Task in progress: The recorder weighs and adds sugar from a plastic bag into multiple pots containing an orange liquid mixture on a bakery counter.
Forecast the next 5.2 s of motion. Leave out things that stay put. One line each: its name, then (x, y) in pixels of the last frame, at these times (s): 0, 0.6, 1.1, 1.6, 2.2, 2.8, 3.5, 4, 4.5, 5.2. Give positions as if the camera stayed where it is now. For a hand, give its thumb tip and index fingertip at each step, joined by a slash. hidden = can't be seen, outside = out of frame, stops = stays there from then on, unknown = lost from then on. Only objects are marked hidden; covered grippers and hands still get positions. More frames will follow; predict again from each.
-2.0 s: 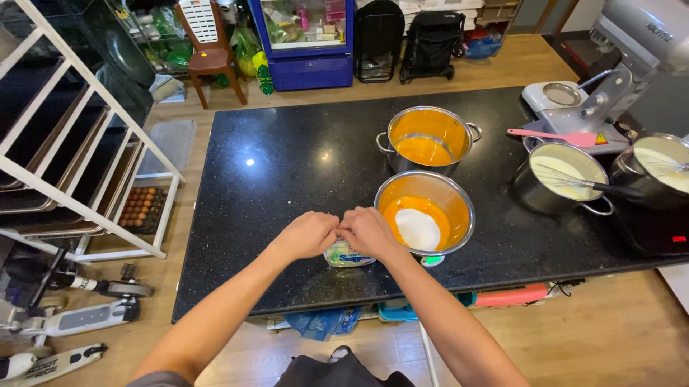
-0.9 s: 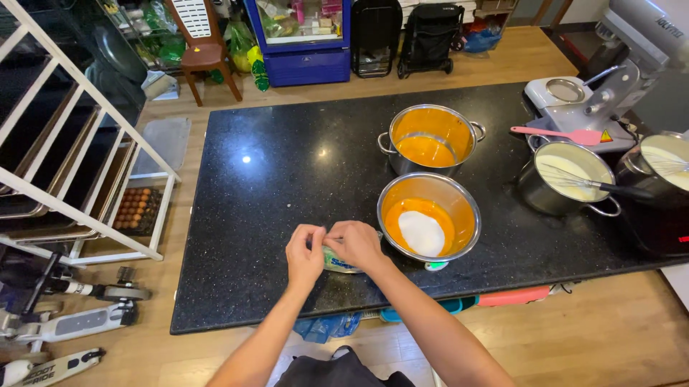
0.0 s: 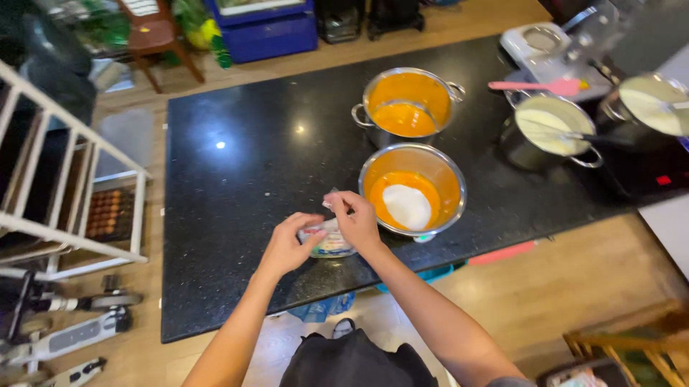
printed plastic bag of white sugar: (329, 239) (386, 288) (520, 308) (572, 248) (493, 173) (490, 170) (491, 174) (493, 172) (499, 182) (580, 205)
steel bowl of egg yolks: (412, 189) (412, 189) (412, 189) (412, 189) (412, 189) (412, 189) (412, 189) (412, 189) (420, 188) (535, 174)
left hand: (323, 232)/(320, 219) (367, 278)/(364, 279) (500, 303)/(498, 301) (593, 237)/(583, 238) (438, 169)/(433, 166) (450, 151)/(448, 150) (440, 163)/(434, 164) (434, 156)/(427, 155) (388, 218)/(381, 212) (439, 155)/(426, 171)
right hand: (334, 199)/(329, 199) (545, 380)/(538, 376) outside (584, 277)/(526, 245) (498, 188)/(501, 173) (507, 178)/(500, 165) (501, 183)/(503, 166) (505, 183)/(506, 165) (523, 193)/(499, 182) (605, 218)/(585, 206)

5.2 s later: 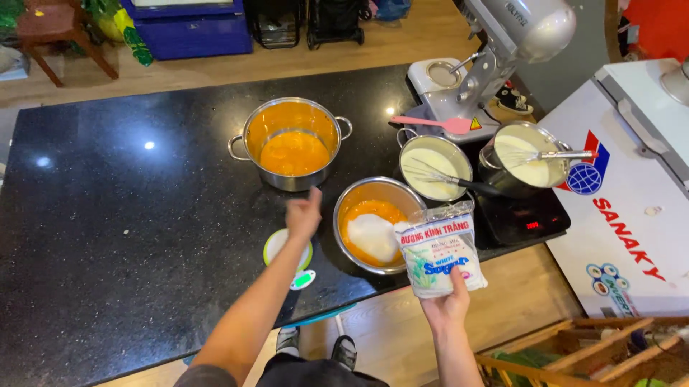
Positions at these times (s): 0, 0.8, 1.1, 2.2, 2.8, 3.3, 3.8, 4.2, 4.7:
printed plastic bag of white sugar: (439, 252) (424, 246) (418, 245) (404, 255) (403, 252) (394, 238) (367, 226) (360, 225) (336, 233)
two-handled steel pot of egg yolks: (291, 141) (271, 190) (274, 226) (270, 251) stops
left hand: (317, 190)/(309, 205) (267, 230)/(283, 234) (268, 268)/(277, 271) (342, 321)/(315, 309) (339, 316)/(315, 284) (348, 334)/(346, 322) (273, 249)/(271, 240) (284, 247)/(277, 225) (273, 245)/(271, 233)
right hand: (455, 268)/(445, 251) (443, 259)/(432, 241) (435, 259)/(424, 238) (425, 270)/(410, 243) (425, 268)/(409, 241) (415, 253)/(403, 226) (388, 241)/(378, 216) (374, 243)/(374, 213) (336, 249)/(345, 223)

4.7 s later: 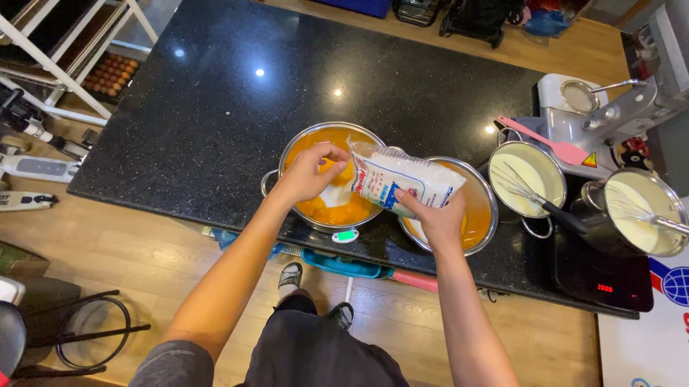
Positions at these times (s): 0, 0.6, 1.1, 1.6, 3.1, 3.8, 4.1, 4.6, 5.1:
printed plastic bag of white sugar: (406, 181) (408, 179) (409, 180) (410, 179) (431, 181) (394, 163) (335, 153) (207, 88) (156, 112)
left hand: (344, 166)/(346, 157) (346, 157)/(345, 154) (350, 156)/(347, 154) (349, 156)/(346, 154) (352, 142)/(359, 147) (388, 147)/(344, 153) (324, 123)/(289, 144) (165, 50)/(155, 86) (143, 90)/(143, 112)
right hand: (400, 193)/(418, 176) (404, 191)/(421, 175) (409, 192)/(427, 175) (405, 187)/(425, 172) (447, 200)/(424, 179) (411, 183)/(376, 159) (360, 166)/(322, 147) (300, 146)/(301, 164) (312, 165)/(339, 173)

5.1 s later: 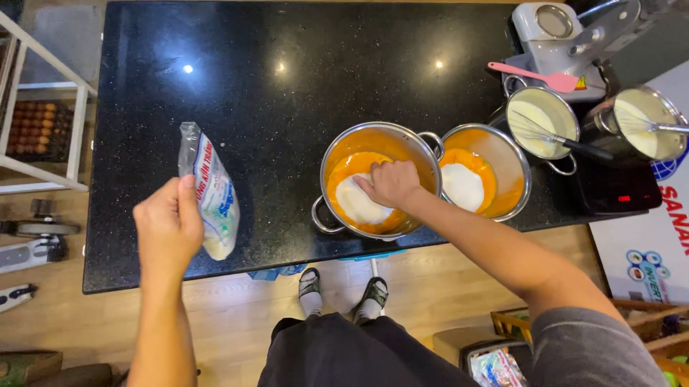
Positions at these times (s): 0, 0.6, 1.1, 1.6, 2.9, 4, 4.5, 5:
printed plastic bag of white sugar: (209, 193) (234, 204) (227, 206) (226, 202) (245, 209) hidden hidden hidden
left hand: (190, 176)/(193, 198) (230, 216)/(226, 232) (232, 226)/(228, 236) (226, 237)/(217, 249) (222, 207)/(203, 195) unknown
right hand: (357, 180)/(381, 177) (351, 193)/(386, 186) (343, 175)/(366, 179) (228, 231)/(251, 234) (362, 191)/(369, 188) (393, 185)/(390, 182) (384, 189)/(376, 181) (387, 189)/(382, 183)

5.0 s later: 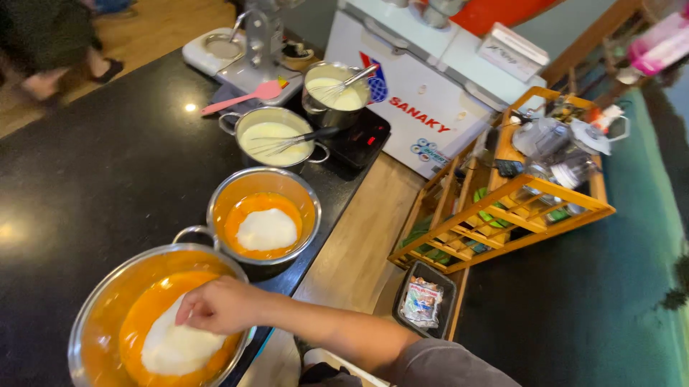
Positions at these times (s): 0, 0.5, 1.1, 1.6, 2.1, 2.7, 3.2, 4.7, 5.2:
right hand: (194, 324)/(185, 323) (204, 318)/(199, 306) (187, 357)/(175, 334) (179, 347)/(179, 338) (177, 341)/(181, 333) (172, 346)/(178, 337) (182, 340)/(183, 329) (173, 321)/(193, 314) (159, 314)/(180, 317)

